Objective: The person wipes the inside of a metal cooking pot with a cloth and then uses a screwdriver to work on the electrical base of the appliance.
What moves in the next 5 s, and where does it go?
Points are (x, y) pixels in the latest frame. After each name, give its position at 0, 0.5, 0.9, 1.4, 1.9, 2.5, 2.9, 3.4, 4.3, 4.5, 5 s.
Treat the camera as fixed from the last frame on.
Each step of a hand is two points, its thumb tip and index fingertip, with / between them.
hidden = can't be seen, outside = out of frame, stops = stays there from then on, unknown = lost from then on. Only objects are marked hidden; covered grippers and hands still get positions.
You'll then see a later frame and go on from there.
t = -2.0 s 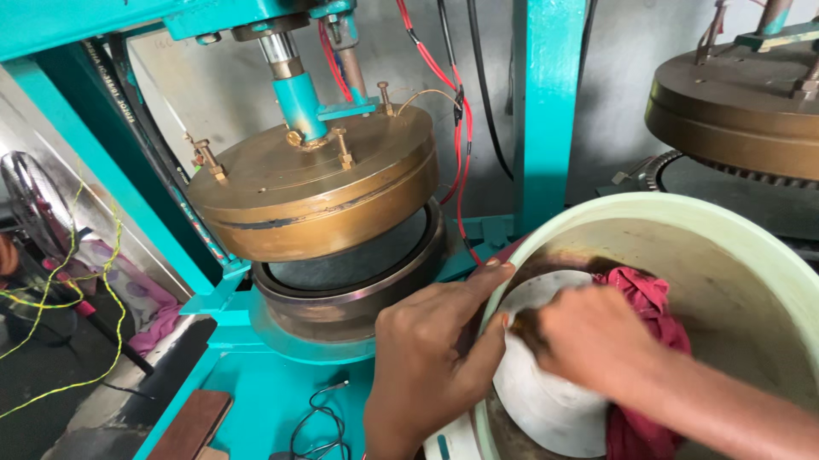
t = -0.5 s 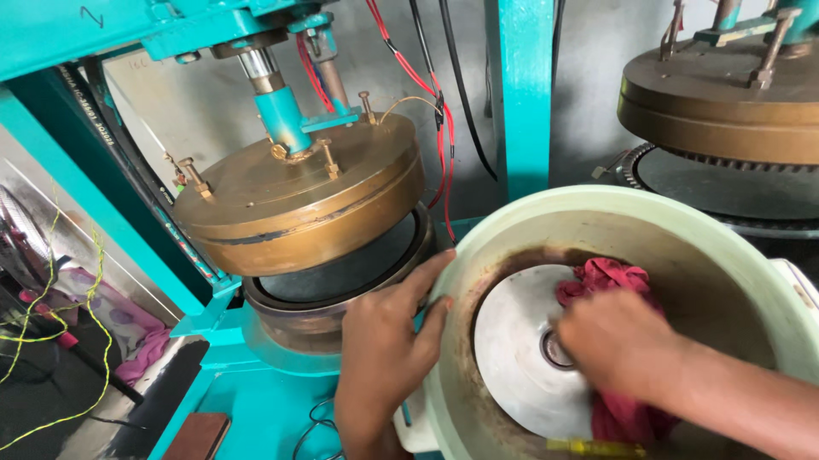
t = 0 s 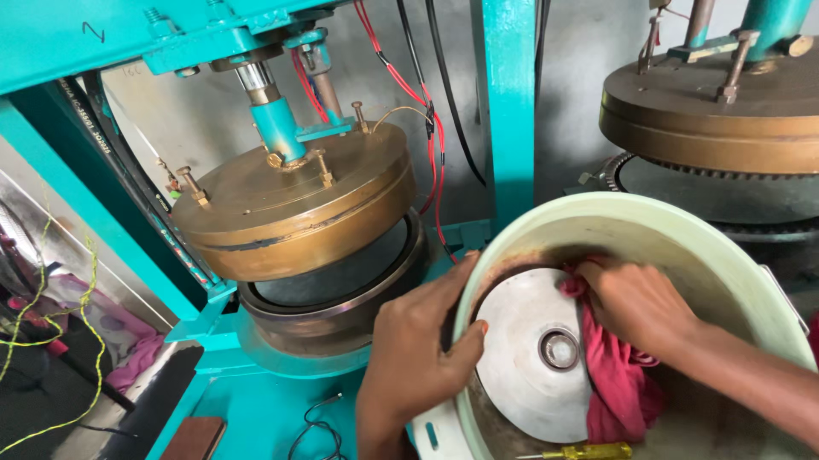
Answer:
pale green electric cooker pot: (633, 364) (648, 386) (640, 392) (633, 373) (631, 371) (629, 369) (632, 359) (627, 358) (631, 365) (633, 366) (638, 368)
red cloth: (617, 364) (618, 349) (602, 381) (616, 371) (610, 386) (613, 370) (595, 379) (595, 364) (591, 372) (594, 369) (594, 379)
left hand: (480, 328)/(472, 254) (468, 324)/(476, 249) (445, 324)/(463, 256) (462, 348)/(442, 310) (471, 360)/(468, 338) (461, 354)/(450, 318) (437, 326)/(462, 313) (458, 352)/(452, 320) (435, 333)/(456, 317) (440, 336)/(457, 318) (436, 328)/(460, 317)
right hand: (600, 295)/(588, 276) (512, 344)/(492, 330) (494, 348)/(479, 341) (533, 292)/(535, 289) (536, 278)/(531, 264) (519, 316)/(500, 293) (552, 283)/(548, 276) (521, 313)/(504, 296) (545, 284)/(549, 289) (553, 282)/(556, 281) (546, 292)/(537, 283)

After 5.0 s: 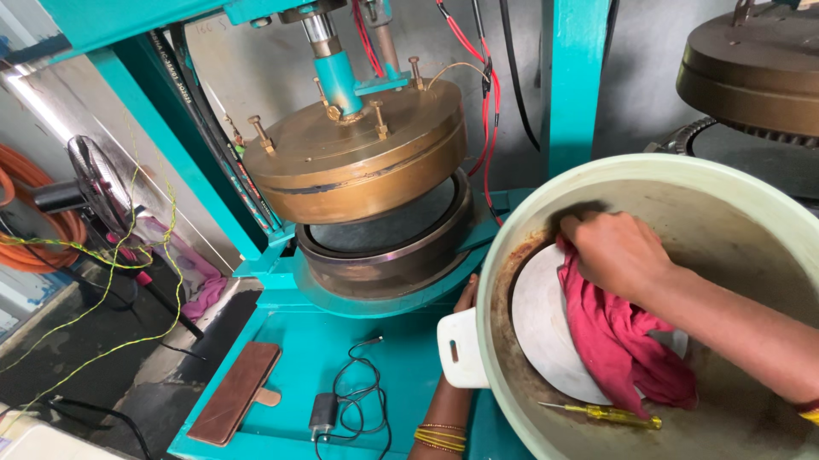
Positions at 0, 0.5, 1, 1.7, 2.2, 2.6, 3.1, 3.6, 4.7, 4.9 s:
pale green electric cooker pot: (671, 332) (670, 333) (657, 325) (660, 326) (650, 337) (645, 326) (695, 344) (699, 352) (708, 353) (708, 352)
red cloth: (621, 335) (616, 342) (623, 325) (677, 340) (673, 357) (701, 341) stops
yellow screwdriver: (607, 414) (607, 414) (607, 414) (607, 414) (607, 414) (607, 414) (607, 414) hidden (558, 403) (551, 391)
left hand: (469, 280)/(493, 272) (471, 281)/(495, 268) (495, 309)/(487, 279) (499, 312)/(492, 284) (474, 285)/(487, 271) (479, 371)/(475, 355) (586, 455)/(578, 435) (666, 442)/(648, 407) (650, 459)/(626, 447) (643, 445)/(618, 431)
right hand: (581, 250)/(573, 240) (576, 289)/(540, 284) (607, 361)/(609, 362) (672, 306)/(626, 268) (674, 290)/(656, 278) (691, 398)/(665, 360) outside outside outside outside

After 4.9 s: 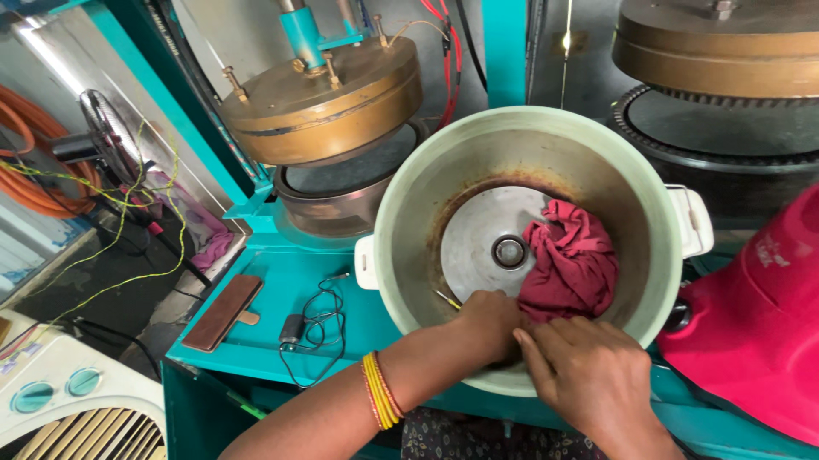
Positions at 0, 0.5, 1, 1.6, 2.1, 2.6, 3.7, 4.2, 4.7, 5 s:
yellow screwdriver: (457, 305) (448, 298) (533, 221) (537, 185) (541, 203) (540, 196) (546, 197) stops
left hand: (522, 346)/(510, 340) (500, 341)/(498, 326) (518, 226)/(518, 219) (552, 184)/(530, 167) (526, 207)/(526, 197) (530, 205)/(531, 191) (539, 210)/(543, 187) (540, 206)/(550, 180) (541, 193)/(543, 178) (544, 189)/(544, 188)
right hand: (523, 336)/(543, 346) (521, 335)/(540, 338) (525, 335)/(541, 340) (526, 336)/(545, 343) (549, 348)/(547, 336) stops

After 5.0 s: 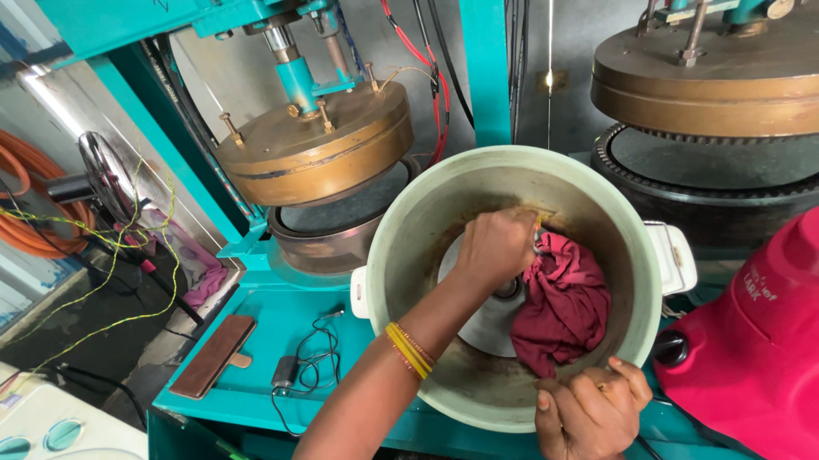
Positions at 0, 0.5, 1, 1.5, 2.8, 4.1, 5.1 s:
red cloth: (562, 302) (562, 302) (562, 302) (562, 302) (562, 302) (549, 343) (535, 357)
yellow screwdriver: (536, 230) (541, 225) (539, 223) (538, 227) (539, 230) hidden (515, 341)
left hand: (530, 226)/(530, 224) (536, 225)/(533, 218) (534, 226)/(529, 221) (538, 226)/(529, 226) (537, 232)/(533, 223) (499, 347)/(497, 339) (513, 346)/(512, 326)
right hand: (538, 389)/(546, 379) (541, 390)/(549, 379) (540, 390)/(548, 377) (538, 390)/(546, 378) (537, 395)/(545, 384) (539, 386)/(545, 386) (526, 391)/(535, 352)

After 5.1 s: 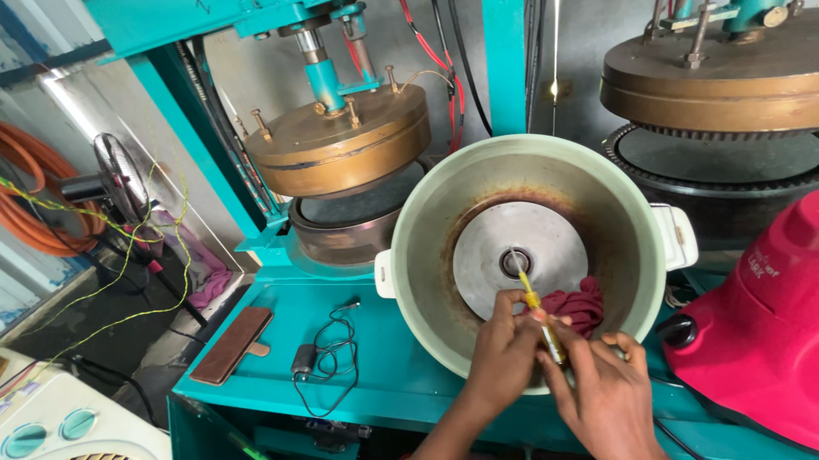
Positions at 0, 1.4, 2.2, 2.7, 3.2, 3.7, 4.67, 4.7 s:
pale green electric cooker pot: (529, 264) (533, 268) (543, 278) (553, 294) (547, 298) (554, 300) (574, 298) (575, 299)
yellow screwdriver: (539, 313) (584, 351) (559, 344) (593, 338) (634, 330) hidden hidden hidden
left hand: (537, 316)/(535, 300) (582, 399)/(564, 391) (570, 387)/(559, 389) (553, 388)/(560, 387) (566, 393)/(562, 390) (632, 409)/(572, 389) (606, 411)/(580, 392) (599, 410)/(580, 392)
right hand: (548, 360)/(558, 322) (603, 373)/(614, 347) (555, 359)/(566, 330) (620, 260)/(607, 240) (641, 320)/(626, 313) (585, 304)/(601, 346) (550, 316)/(548, 334) (550, 327)/(546, 343)

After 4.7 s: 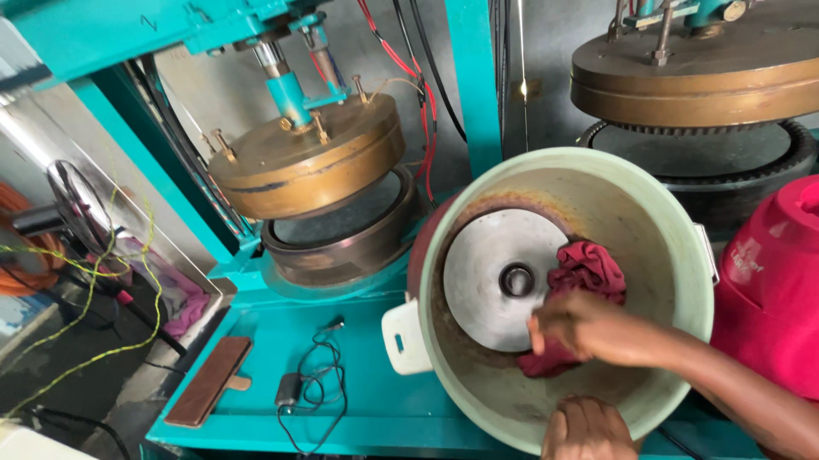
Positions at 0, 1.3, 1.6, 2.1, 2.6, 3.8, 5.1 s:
pale green electric cooker pot: (566, 302) (516, 281) (513, 280) (536, 297) (536, 290) (554, 292) (542, 303)
red cloth: (578, 294) (578, 294) (578, 294) (578, 294) (552, 312) (480, 301) (549, 342)
yellow screwdriver: hidden (747, 404) (663, 410) hidden hidden hidden hidden
left hand: (603, 415)/(582, 398) (602, 396)/(566, 399) (594, 397)/(561, 400) (579, 405)/(568, 393) (600, 424)/(570, 394) (550, 396)/(559, 399) (556, 401)/(561, 397)
right hand: (548, 336)/(545, 352) (721, 384)/(719, 374) (666, 416)/(651, 380) (682, 406)/(669, 379) (590, 309)/(582, 295) (442, 269)/(450, 247) (554, 326)/(534, 298)

